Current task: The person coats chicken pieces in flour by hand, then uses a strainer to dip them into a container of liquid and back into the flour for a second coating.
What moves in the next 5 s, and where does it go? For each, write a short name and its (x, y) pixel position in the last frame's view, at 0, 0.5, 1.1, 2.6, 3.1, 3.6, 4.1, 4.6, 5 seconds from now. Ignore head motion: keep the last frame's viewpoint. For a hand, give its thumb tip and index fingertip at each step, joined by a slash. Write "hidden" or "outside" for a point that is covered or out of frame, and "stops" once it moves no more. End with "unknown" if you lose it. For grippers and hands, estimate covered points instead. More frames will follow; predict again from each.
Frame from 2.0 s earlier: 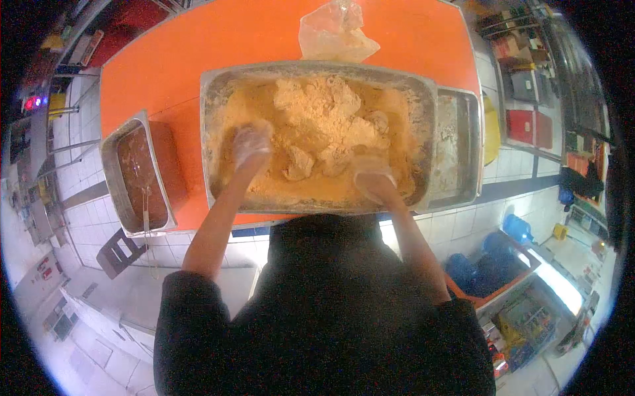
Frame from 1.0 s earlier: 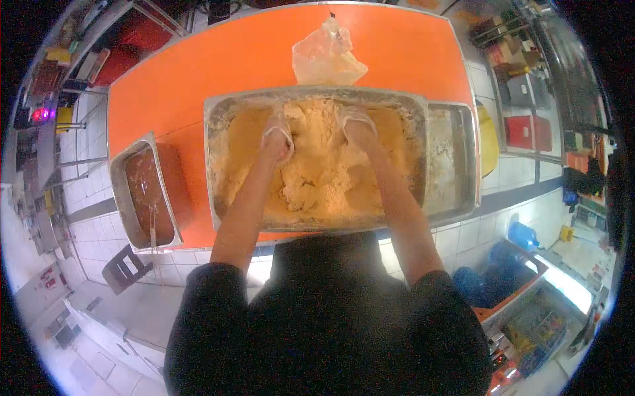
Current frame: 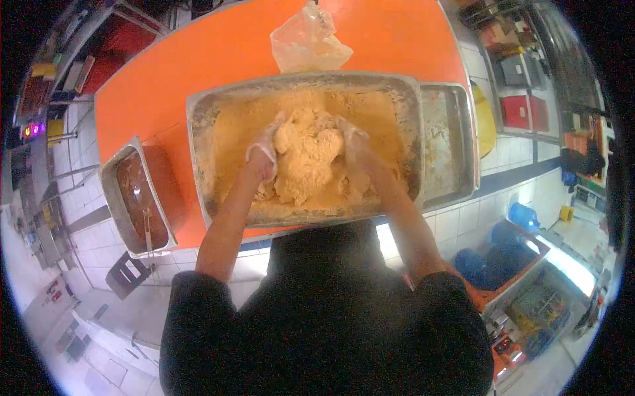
heap of floured chicken pieces: (308, 153) (322, 164) (311, 168) (298, 153) (291, 144) (294, 139) (298, 135) stops
left hand: (274, 137)/(274, 123) (291, 168)/(301, 145) (296, 100)/(299, 99) (237, 156)/(237, 149) (253, 148)/(253, 134) (256, 146)/(257, 133) (255, 153)/(266, 151) (244, 149)/(249, 149) (260, 138)/(274, 140)
right hand: (334, 123)/(329, 116) (348, 149)/(348, 141) (331, 113)/(328, 104) (360, 171)/(358, 164) (318, 149)/(317, 139) (323, 164)/(321, 163) (319, 170)/(316, 164) (343, 164)/(342, 157) (308, 158)/(309, 154)

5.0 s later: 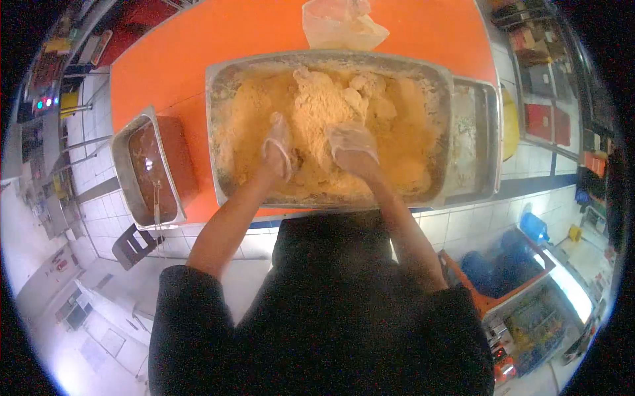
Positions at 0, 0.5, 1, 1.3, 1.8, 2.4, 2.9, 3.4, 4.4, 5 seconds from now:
heap of floured chicken pieces: (325, 119) (326, 121) (325, 119) (324, 120) (324, 134) (314, 140) (311, 156) (307, 159) (320, 163) (330, 170)
left hand: (282, 115)/(297, 117) (263, 117)/(263, 118) (295, 98)/(303, 109) (267, 86)/(274, 85) (274, 117)/(277, 106) (277, 108)/(279, 99) (269, 134)/(271, 125) (285, 130)/(289, 121) (291, 139)/(304, 133) (318, 142)/(315, 142)
right hand: (332, 140)/(333, 136) (364, 142)/(366, 141) (349, 130)/(351, 128) (379, 103)/(378, 95) (362, 127)/(365, 132) (333, 114)/(328, 111) (359, 131)/(362, 126) (336, 165)/(337, 159) (379, 140)/(378, 137) (373, 132)/(368, 117)

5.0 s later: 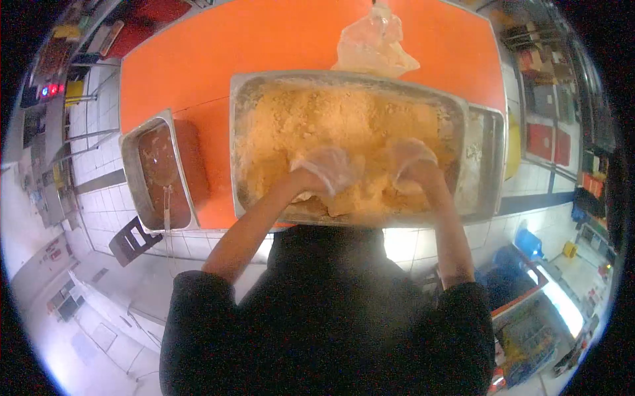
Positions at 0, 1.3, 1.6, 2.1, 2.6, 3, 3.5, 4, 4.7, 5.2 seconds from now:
heap of floured chicken pieces: (347, 188) (338, 175) (352, 179) (346, 178) (352, 170) (356, 174) (386, 163) (386, 153) (376, 155) (381, 149)
left hand: (340, 162)/(336, 161) (302, 131)/(302, 116) (347, 144)/(349, 133) (308, 166)/(310, 157) (303, 158)/(316, 146) (336, 143)/(344, 149) (376, 144)/(380, 142) (389, 203)/(400, 187) (335, 153)/(328, 142) (394, 183)/(394, 165)
right hand: (391, 156)/(387, 140) (334, 128)/(334, 116) (379, 137)/(384, 129) (359, 168)/(362, 163) (400, 188)/(400, 183) (407, 178)/(409, 169) (427, 172)/(420, 161) (422, 196)/(428, 188) (403, 163)/(394, 159) (441, 178)/(437, 171)

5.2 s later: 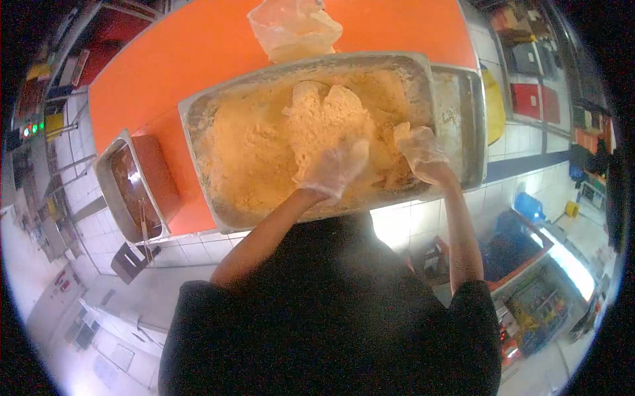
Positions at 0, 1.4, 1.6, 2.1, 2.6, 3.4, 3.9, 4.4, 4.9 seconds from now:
small steel pan of brown liquid: (135, 188) (135, 188) (136, 188) (145, 191) (181, 198) stops
long-handled mesh strainer: (140, 202) (140, 202) (140, 202) (140, 202) (140, 202) (140, 202) (183, 216) (156, 217) (192, 226)
heap of floured chicken pieces: (331, 127) (321, 153) (314, 166) (313, 177) (317, 174) (337, 168) (324, 181) (326, 171) hidden
left hand: (352, 161)/(350, 141) (175, 227)/(184, 228) (161, 235)/(166, 231) (171, 231)/(175, 230) (204, 252)/(213, 248) (184, 282)/(178, 281) (183, 282)/(183, 283) (175, 305)/(165, 294) (191, 298)/(186, 281)
right hand: (405, 148)/(399, 141) (333, 132)/(334, 115) (342, 126)/(347, 113) (284, 140)/(286, 132) (354, 127)/(350, 116) (357, 139)/(360, 135) (325, 151)/(333, 149) (333, 137)/(337, 138) (325, 151)/(328, 146)

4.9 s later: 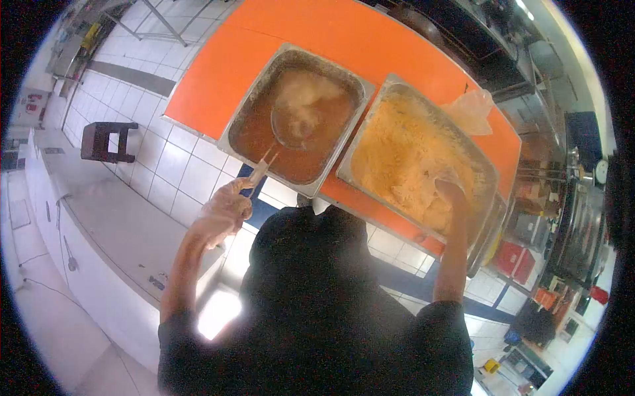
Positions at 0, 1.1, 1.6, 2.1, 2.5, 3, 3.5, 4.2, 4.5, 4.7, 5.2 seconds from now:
long-handled mesh strainer: (274, 150) (281, 152) (280, 150) (281, 144) (284, 141) (291, 139) (304, 141) (345, 132) (362, 133) (358, 122) (296, 119)
handful of floured chicken pieces: (440, 198) (334, 87) (300, 115) (299, 118) (302, 114) (304, 104) (314, 105) (349, 93) (379, 108) (394, 133) (394, 133)
left hand: (248, 204)/(252, 184) (251, 226)/(254, 205) (258, 220)/(261, 199) (253, 184)/(258, 184) (257, 186)/(261, 186) (275, 205)/(276, 192) (295, 221)/(290, 203) (337, 218)/(333, 204) (352, 217)/(350, 201) (347, 214)/(345, 195) (308, 207)/(299, 191)
right hand: (436, 184)/(438, 183) (332, 100)/(329, 90) (309, 110)/(312, 101) (408, 122)/(416, 107) (416, 157)/(424, 148) (447, 182)/(455, 174) (456, 191)/(461, 186) (429, 199)/(429, 195) (458, 213)/(459, 211) (457, 217)/(460, 214) (474, 212)/(475, 200)

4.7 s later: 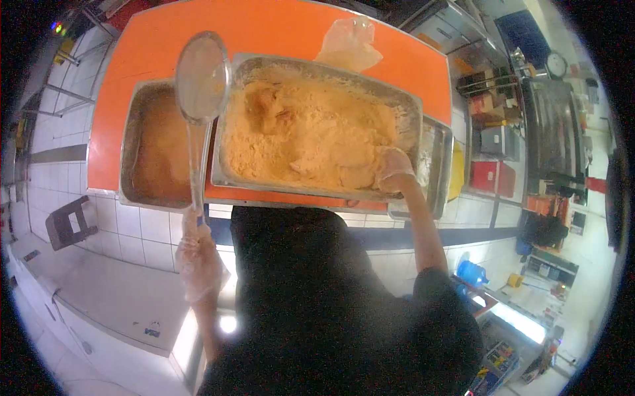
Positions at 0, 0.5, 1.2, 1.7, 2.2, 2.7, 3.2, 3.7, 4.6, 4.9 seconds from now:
long-handled mesh strainer: (199, 127) (150, 154) (144, 158) (140, 164) (141, 165) (137, 175) (131, 185) (139, 178) (159, 183) (159, 188)
handful of floured chicken pieces: hidden hidden hidden hidden hidden (361, 165) (347, 164) (349, 161) (173, 121) (149, 156)
left hand: (204, 227)/(198, 209) (175, 233)/(168, 220) (166, 236)/(165, 225) (168, 241)/(175, 243) (165, 244)/(171, 239) (167, 244)/(159, 234) (161, 254)/(156, 241) (167, 251)/(160, 236) (177, 250)/(176, 240) (176, 255)/(179, 244)
right hand: (378, 167)/(381, 161) (396, 153)/(393, 140) (362, 157)/(359, 148) (362, 169)/(364, 159) (372, 182)/(370, 174) (382, 171)/(384, 159) (350, 157)/(351, 150) (353, 153)/(352, 148) (196, 112)/(188, 104) (143, 137)/(144, 129)

